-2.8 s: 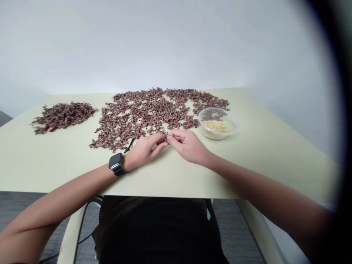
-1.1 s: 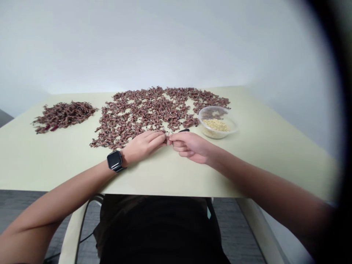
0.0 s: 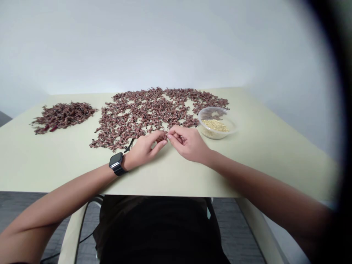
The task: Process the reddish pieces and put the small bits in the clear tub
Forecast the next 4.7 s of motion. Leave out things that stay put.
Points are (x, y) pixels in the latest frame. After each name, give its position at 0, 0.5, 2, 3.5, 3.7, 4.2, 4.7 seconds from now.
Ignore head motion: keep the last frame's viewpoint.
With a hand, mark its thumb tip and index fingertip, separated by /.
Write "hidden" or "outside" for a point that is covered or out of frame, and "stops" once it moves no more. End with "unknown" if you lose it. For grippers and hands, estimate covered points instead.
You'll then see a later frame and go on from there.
left hand: (165, 143)/(166, 139) (163, 145)/(166, 137) (164, 142)/(163, 139) (162, 144)/(168, 137) (163, 142)/(165, 135) (163, 143)/(166, 136) (159, 128)/(163, 136)
right hand: (170, 137)/(171, 141) (167, 139)/(170, 141) (170, 135)/(169, 135) (167, 140)/(170, 142) (169, 135)/(169, 136) (169, 137)/(171, 139) (169, 133)/(168, 129)

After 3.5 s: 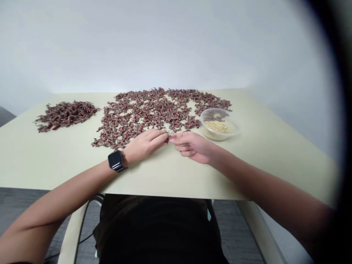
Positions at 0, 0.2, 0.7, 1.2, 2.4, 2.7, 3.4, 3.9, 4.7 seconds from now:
small reddish piece: (168, 138) (167, 135) (168, 136) (162, 133) (162, 132) (163, 133) (162, 133) (164, 136) (164, 136)
left hand: (163, 145)/(169, 138) (164, 142)/(167, 135) (165, 143)/(168, 136) (161, 129)/(165, 136) (165, 133)/(166, 135) (165, 133)/(165, 131) (164, 134)/(166, 132) (166, 137)/(166, 143) (165, 136)/(164, 144)
right hand: (169, 141)/(171, 143) (171, 136)/(171, 136) (171, 138)/(173, 139) (171, 134)/(170, 129) (213, 113)/(218, 120) (211, 123)/(212, 126) (214, 112)/(212, 113) (168, 141)/(165, 142) (169, 138)/(168, 138)

